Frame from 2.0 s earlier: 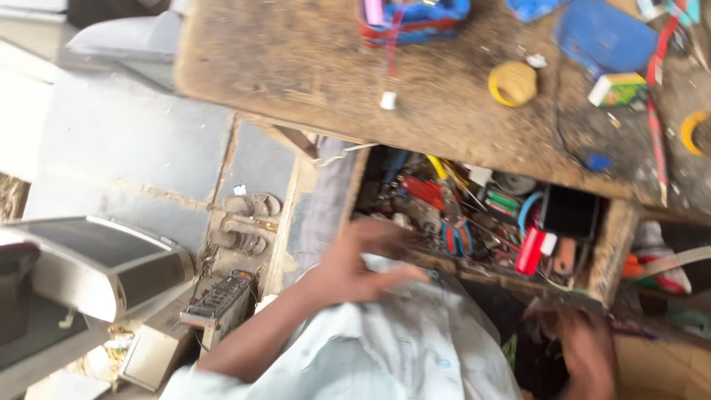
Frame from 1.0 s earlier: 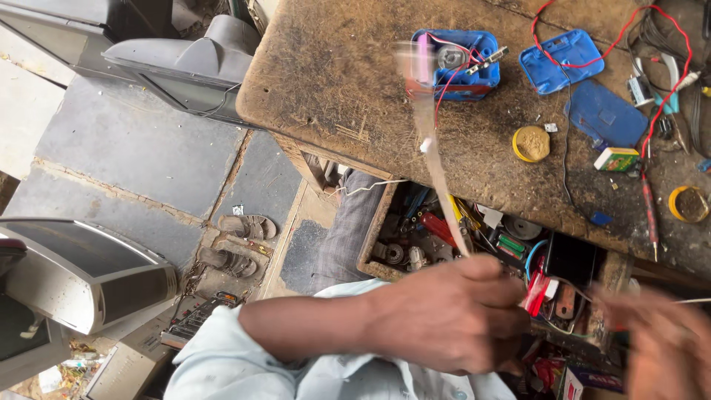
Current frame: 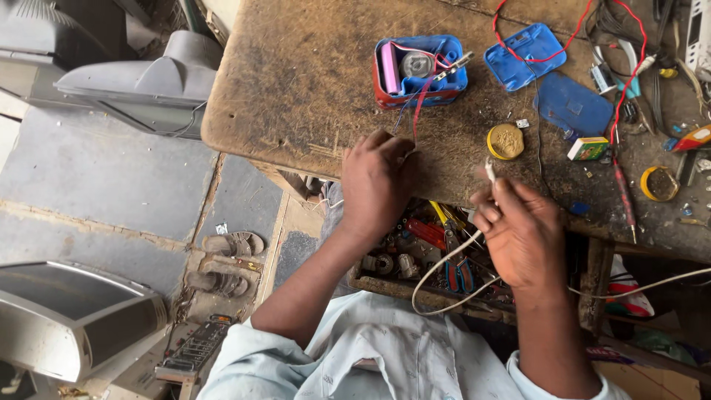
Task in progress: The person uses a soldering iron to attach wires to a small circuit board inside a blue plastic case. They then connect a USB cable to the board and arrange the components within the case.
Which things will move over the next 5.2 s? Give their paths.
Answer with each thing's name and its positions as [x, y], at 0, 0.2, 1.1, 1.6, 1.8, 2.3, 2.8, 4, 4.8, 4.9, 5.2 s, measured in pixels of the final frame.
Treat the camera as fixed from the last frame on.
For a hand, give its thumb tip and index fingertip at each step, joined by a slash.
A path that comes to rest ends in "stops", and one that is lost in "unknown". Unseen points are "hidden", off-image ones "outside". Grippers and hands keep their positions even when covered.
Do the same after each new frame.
white USB cable: [428, 311] [421, 307] [419, 311] [417, 311] [416, 312] [415, 312] [415, 316] [380, 274] [384, 258] [385, 259] [384, 264]
small white charging socket: hidden hidden [443, 163] [443, 163] [442, 163] [442, 165] [444, 166] [425, 148] stops
small green circuit board: [453, 66] [453, 66] [453, 66] [453, 66] [453, 66] [453, 66] [453, 66] [434, 51] [449, 68] [450, 67] [455, 66]
left hand: [418, 160]/[411, 148] [436, 152]/[429, 155] [443, 149]/[437, 155] [442, 149]/[437, 157] [442, 149]/[437, 159] [442, 151]/[438, 160] [445, 153]/[436, 169] [434, 147]/[422, 164] [436, 146]/[426, 162] stops
right hand: [498, 188]/[489, 178] [474, 186]/[467, 174] [455, 187]/[455, 175] [454, 187]/[454, 176] [454, 187]/[453, 176] [453, 187]/[452, 177] [454, 187]/[451, 178] [460, 56]/[464, 41] [476, 85]/[480, 70] [476, 84]/[481, 69] [482, 69]/[483, 61]

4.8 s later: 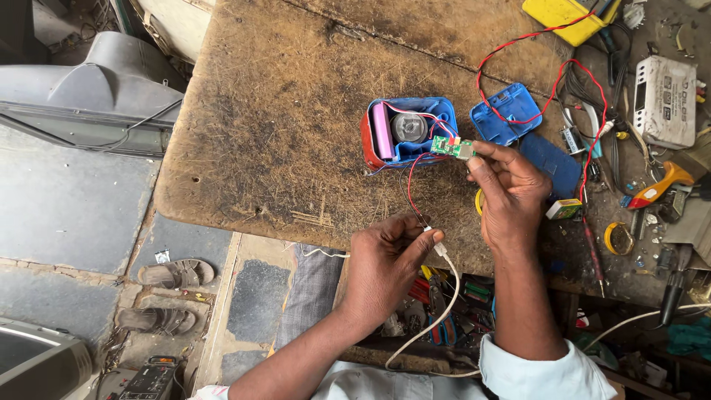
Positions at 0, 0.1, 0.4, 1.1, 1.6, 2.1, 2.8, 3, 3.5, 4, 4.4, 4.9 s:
white USB cable: [389, 364] [390, 365] [390, 372] [392, 380] [400, 399] outside outside outside outside outside outside outside
left hand: [439, 234]/[427, 247] [439, 234]/[427, 247] [438, 239]/[430, 247] [437, 241]/[431, 249] [434, 237]/[429, 241] [433, 231]/[425, 236] [431, 227]/[422, 231] [430, 229]/[426, 231] [436, 234]/[431, 227] [430, 225]/[419, 216] [426, 221]/[412, 219] [427, 222]/[419, 217]
right hand: [473, 160]/[478, 144] [474, 159]/[479, 143] [481, 146]/[481, 135] [480, 136]/[475, 135] [479, 143]/[474, 139] [489, 175]/[493, 156] [433, 252]/[430, 243] [430, 250]/[420, 251] [432, 249]/[416, 253] [429, 245]/[414, 254] [425, 246]/[414, 259] [425, 245]/[411, 253]

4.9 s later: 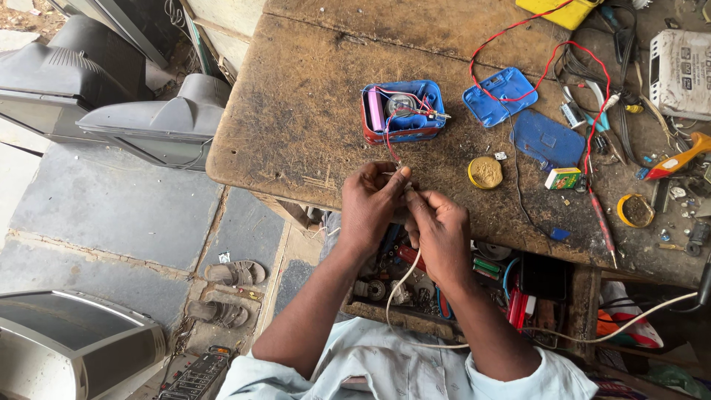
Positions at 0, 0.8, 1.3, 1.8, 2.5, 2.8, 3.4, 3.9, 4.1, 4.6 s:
white USB cable: [397, 334] [396, 334] [394, 331] [388, 328] [395, 331] [394, 334] [404, 340] [412, 346] stops
small white charging socket: hidden hidden hidden hidden [404, 180] [391, 166] [389, 177] [387, 187] [378, 183] [385, 179]
black-handled soldering iron: [705, 278] hidden hidden hidden hidden hidden hidden outside [689, 289] [635, 272]
left hand: [407, 171]/[403, 173] [411, 177]/[406, 178] [413, 178]/[408, 179] [409, 176]/[406, 181] [409, 179]/[408, 182] [397, 166]/[398, 165] [399, 179]/[398, 175] [391, 191]/[389, 185] [383, 187]/[377, 172] [387, 183]/[385, 174]
right hand: [410, 196]/[400, 207] [412, 198]/[402, 213] [412, 200]/[402, 215] [410, 201]/[400, 212] [409, 202]/[403, 214] [431, 233]/[419, 236] [480, 272]/[491, 279] [706, 321]/outside [682, 310]/[684, 310] [693, 330]/[690, 333]

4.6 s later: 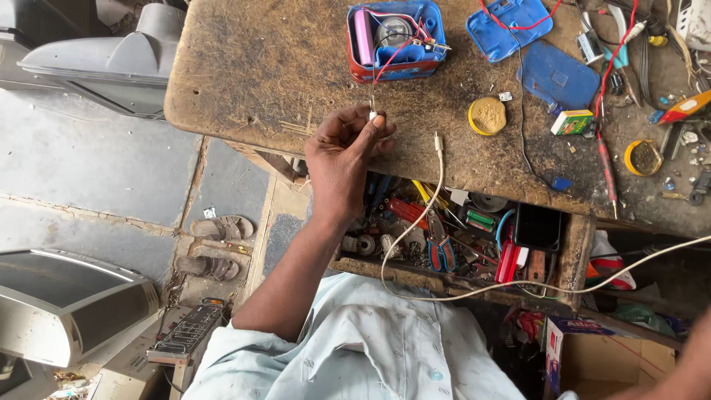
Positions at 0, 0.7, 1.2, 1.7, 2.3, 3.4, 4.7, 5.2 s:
small white charging socket: [373, 116] [389, 122] [398, 128] [399, 127] [400, 129] [398, 132] [388, 160] [360, 189]
black-handled soldering iron: [639, 213] [536, 185] [483, 155] [476, 154] [478, 154] [493, 152] [662, 198] outside
left hand: [375, 120]/[373, 110] [377, 127]/[379, 113] [382, 131]/[383, 115] [383, 130]/[384, 115] [387, 133]/[386, 119] [384, 135]/[387, 120] [387, 159]/[387, 147] [388, 191]/[388, 177]
right hand: [682, 268]/[678, 270] [558, 197]/[570, 187] [509, 173]/[521, 163] [503, 170]/[513, 159] [504, 168]/[512, 154] [523, 164]/[525, 155] [687, 223]/[690, 214] outside

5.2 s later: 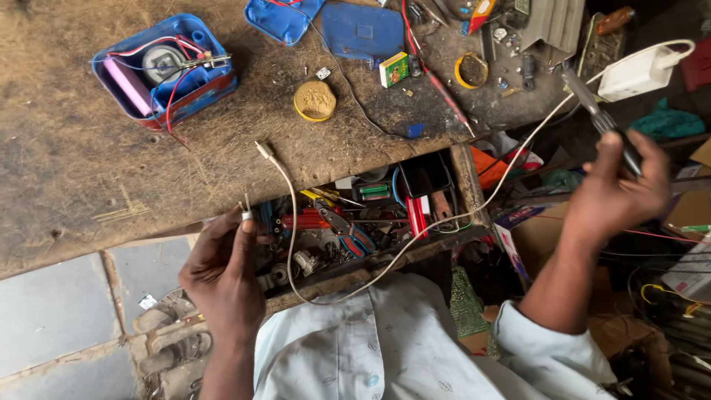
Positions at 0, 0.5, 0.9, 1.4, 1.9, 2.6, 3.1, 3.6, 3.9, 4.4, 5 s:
small white charging socket: [247, 216] [320, 190] [342, 180] [347, 84] outside stops
small green circuit board: [207, 60] [207, 60] [207, 60] [207, 60] [207, 60] [186, 67] [179, 74] [184, 72] [175, 65] [162, 62] [172, 78]
black-handled soldering iron: [601, 119] [567, 104] [532, 90] [532, 90] [532, 90] hidden hidden hidden hidden hidden hidden
blue and red plastic case with battery: [164, 70] [164, 70] [164, 70] [164, 70] [145, 72] [125, 75] [137, 82] [148, 79] [148, 78] [135, 73] [132, 71]
left hand: [247, 227]/[241, 212] [301, 217]/[298, 203] [334, 219]/[328, 195] [174, 160]/[17, 100] [173, 134]/[17, 23] [156, 127]/[31, 21] [128, 101]/[105, 37] [147, 102]/[135, 58] [149, 89]/[141, 69] [127, 74]/[119, 61] [140, 101]/[125, 76]

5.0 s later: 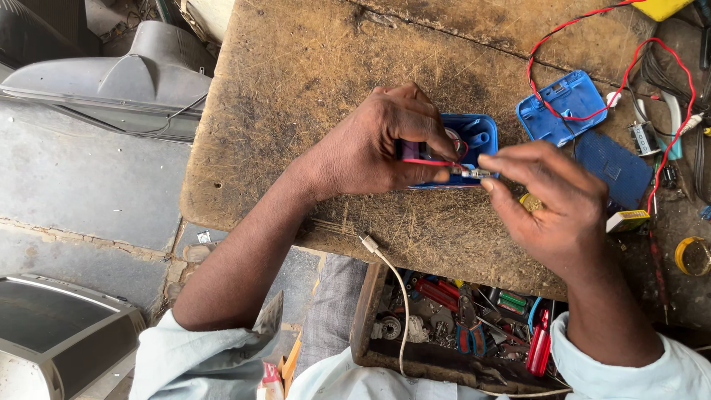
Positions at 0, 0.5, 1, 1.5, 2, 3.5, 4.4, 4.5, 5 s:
small green circuit board: [473, 172] [461, 187] [451, 191] [454, 188] [458, 185] [474, 157] stops
left hand: [447, 184]/[453, 162] [451, 163]/[474, 134] [441, 173]/[468, 156] [443, 169]/[469, 151] [443, 165]/[467, 152] [448, 180]/[466, 155] [442, 171]/[455, 146] [442, 177]/[452, 151] [443, 169]/[459, 153]
right hand: [490, 180]/[491, 157] [488, 192]/[488, 185] [473, 195]/[474, 195] [479, 189]/[486, 186] [479, 188]/[489, 179] [501, 165]/[501, 150] [492, 166]/[488, 149] stops

